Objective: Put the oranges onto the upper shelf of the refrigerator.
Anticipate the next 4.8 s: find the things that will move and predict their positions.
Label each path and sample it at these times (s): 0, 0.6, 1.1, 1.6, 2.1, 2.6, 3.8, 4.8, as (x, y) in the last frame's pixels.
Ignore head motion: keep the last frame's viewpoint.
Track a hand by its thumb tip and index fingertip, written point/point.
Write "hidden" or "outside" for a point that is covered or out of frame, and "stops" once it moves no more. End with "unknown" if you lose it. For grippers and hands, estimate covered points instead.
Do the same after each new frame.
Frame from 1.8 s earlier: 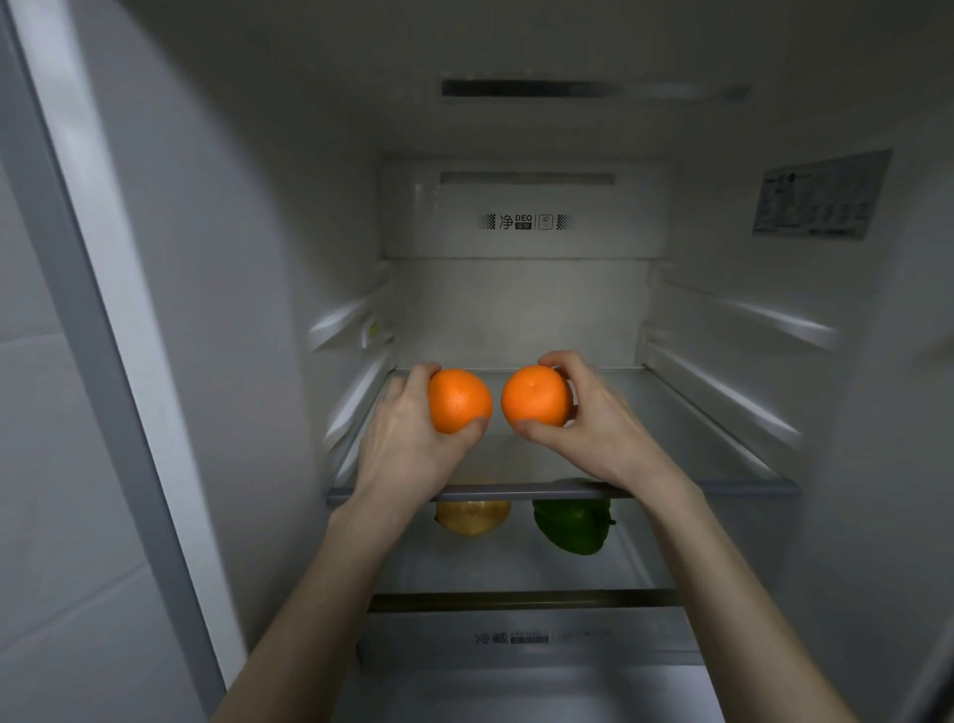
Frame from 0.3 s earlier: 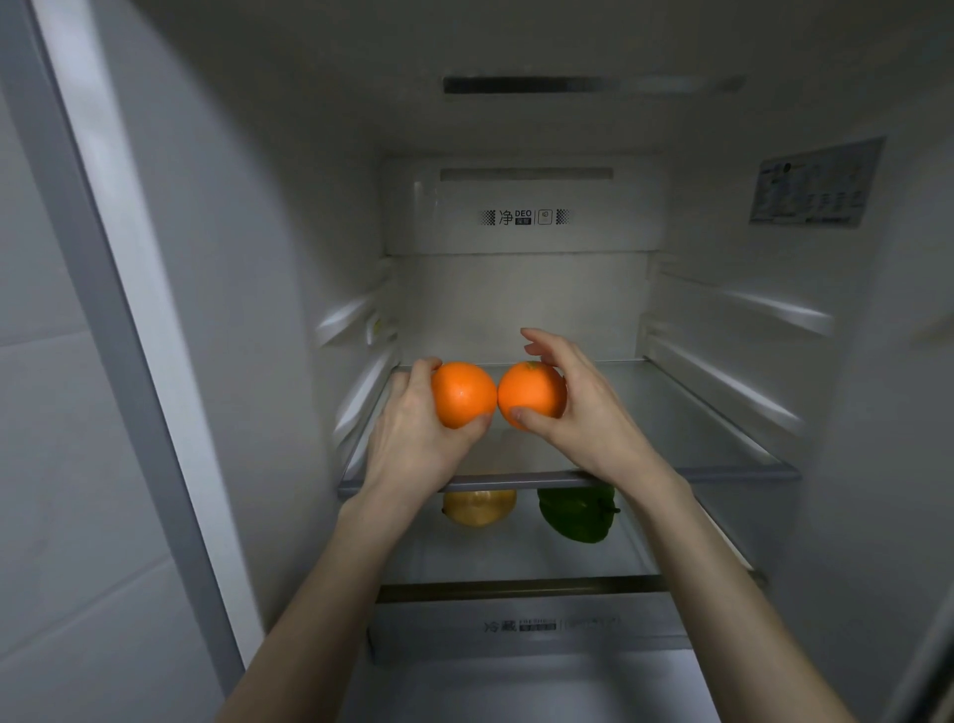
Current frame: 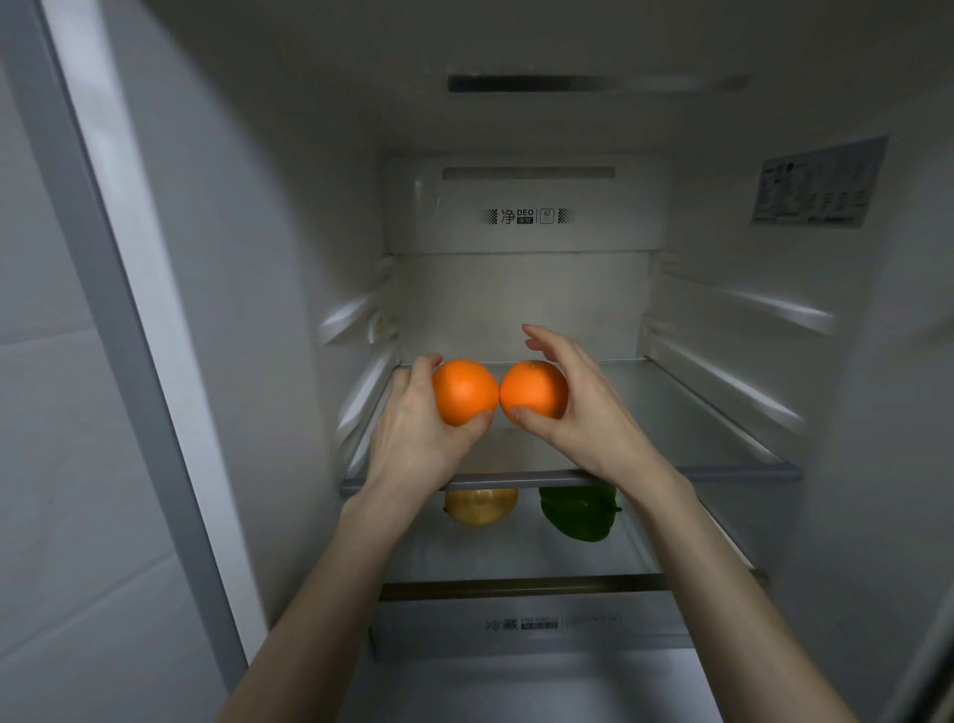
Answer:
orange: (465, 392) (466, 384) (462, 372) (462, 372) (462, 372) hidden hidden hidden
left hand: (493, 411)/(438, 349) (493, 425)/(453, 367) (493, 486)/(457, 427) (544, 596)/(524, 517) outside unknown
right hand: (510, 411)/(528, 327) (533, 407)/(554, 339) (555, 472)/(579, 407) (670, 616)/(721, 534) unknown

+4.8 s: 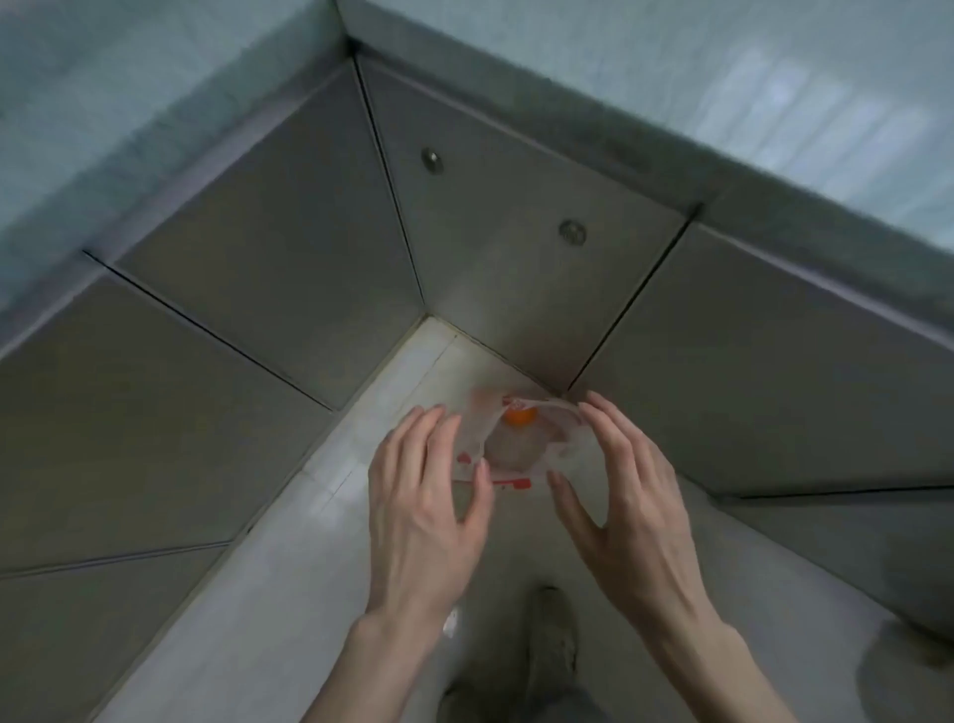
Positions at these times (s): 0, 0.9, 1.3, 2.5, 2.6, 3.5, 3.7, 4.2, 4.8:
orange: hidden (493, 415) (493, 415) hidden hidden (499, 415) (493, 419) (489, 465) (450, 509)
orange: (522, 414) (522, 414) (522, 414) (514, 414) (513, 414) (526, 421) (524, 424) (529, 465) (533, 492)
left hand: (481, 462)/(459, 420) (506, 447)/(509, 437) (494, 421)/(495, 397) (486, 413)/(499, 394) (484, 414)/(496, 389) (509, 429)/(500, 394) (507, 432)/(496, 395) (506, 481)/(489, 438) (472, 534)/(450, 468)
right hand: (557, 475)/(583, 408) (522, 432)/(523, 422) (517, 415)/(520, 404) (506, 421)/(506, 394) (506, 422)/(506, 395) (514, 432)/(525, 411) (510, 433)/(525, 401) (515, 468)/(522, 443) (510, 513)/(533, 453)

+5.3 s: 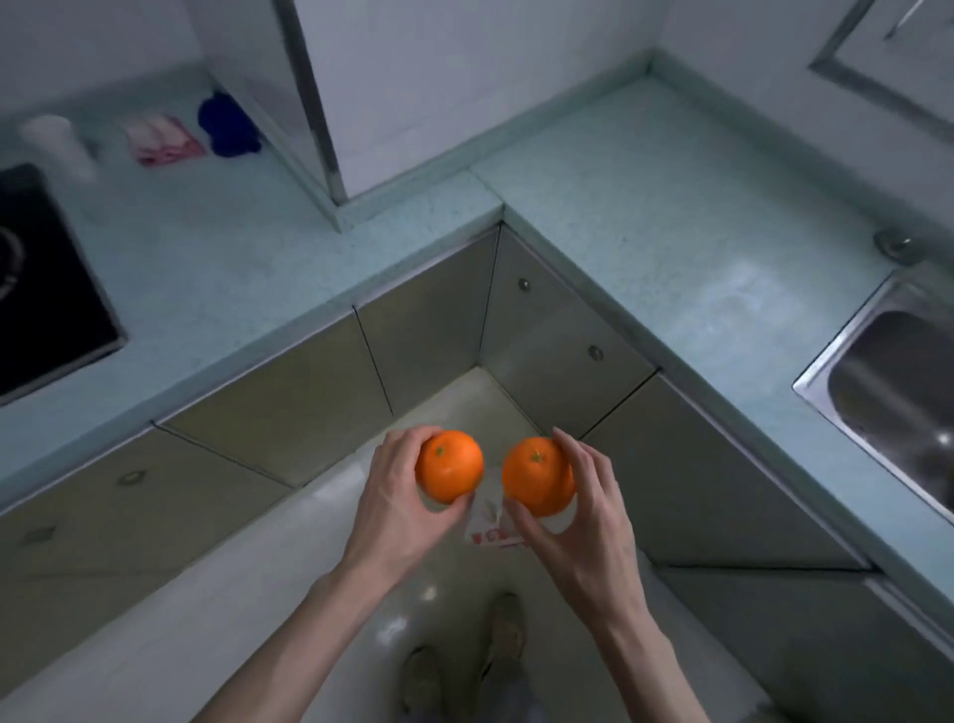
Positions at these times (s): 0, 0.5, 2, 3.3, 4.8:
orange: (449, 465) (131, 528) hidden hidden hidden
orange: (540, 476) (364, 454) hidden hidden hidden
left hand: (475, 499)/(445, 438) (215, 570)/(57, 465) unknown
right hand: (512, 507)/(554, 434) (315, 542)/(370, 379) unknown

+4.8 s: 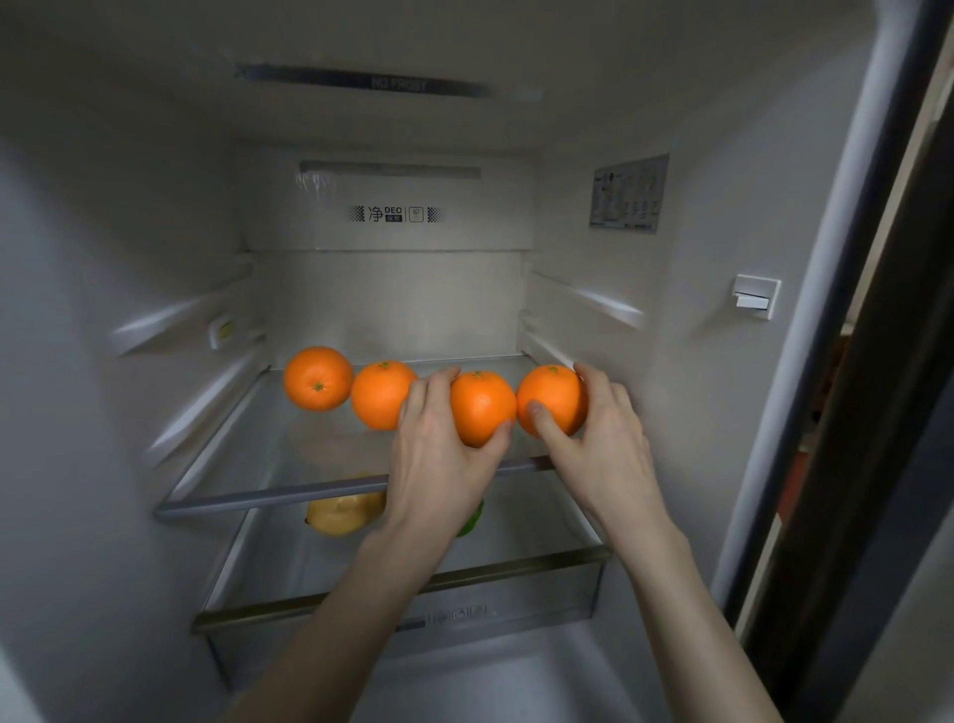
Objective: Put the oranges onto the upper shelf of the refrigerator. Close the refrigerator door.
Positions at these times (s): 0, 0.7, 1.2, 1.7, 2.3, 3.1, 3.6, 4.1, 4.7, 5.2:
refrigerator door: (912, 581) (912, 581) (912, 581) (912, 581) (912, 581) (912, 581) outside outside (825, 719) (500, 596)
left hand: (508, 421)/(459, 368) (476, 475)/(445, 416) outside/(479, 644) unknown
right hand: (534, 404)/(578, 362) (557, 473)/(590, 411) outside/(672, 602) unknown

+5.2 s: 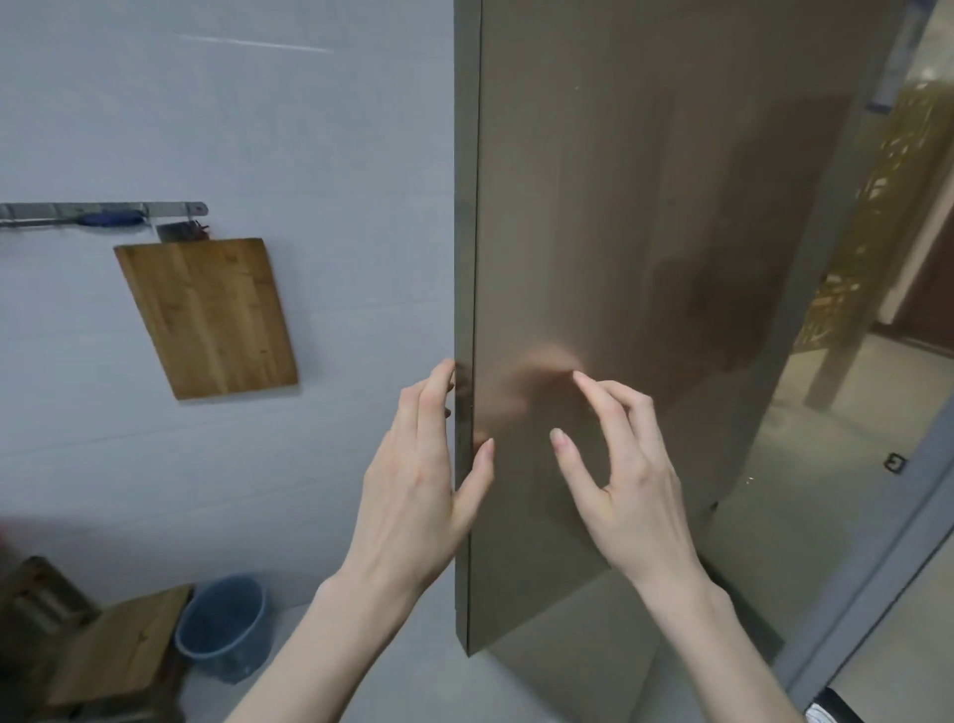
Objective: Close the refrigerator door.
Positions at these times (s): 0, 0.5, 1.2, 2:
refrigerator door: (634, 298) (570, 240) (573, 231) (603, 240)
left hand: (490, 442)/(453, 363) (452, 392)/(427, 322) (469, 337)/(460, 298) (523, 321)/(518, 281)
right hand: (565, 436)/(581, 378) (522, 370)/(542, 321) (532, 335)/(549, 296) (564, 331)/(579, 289)

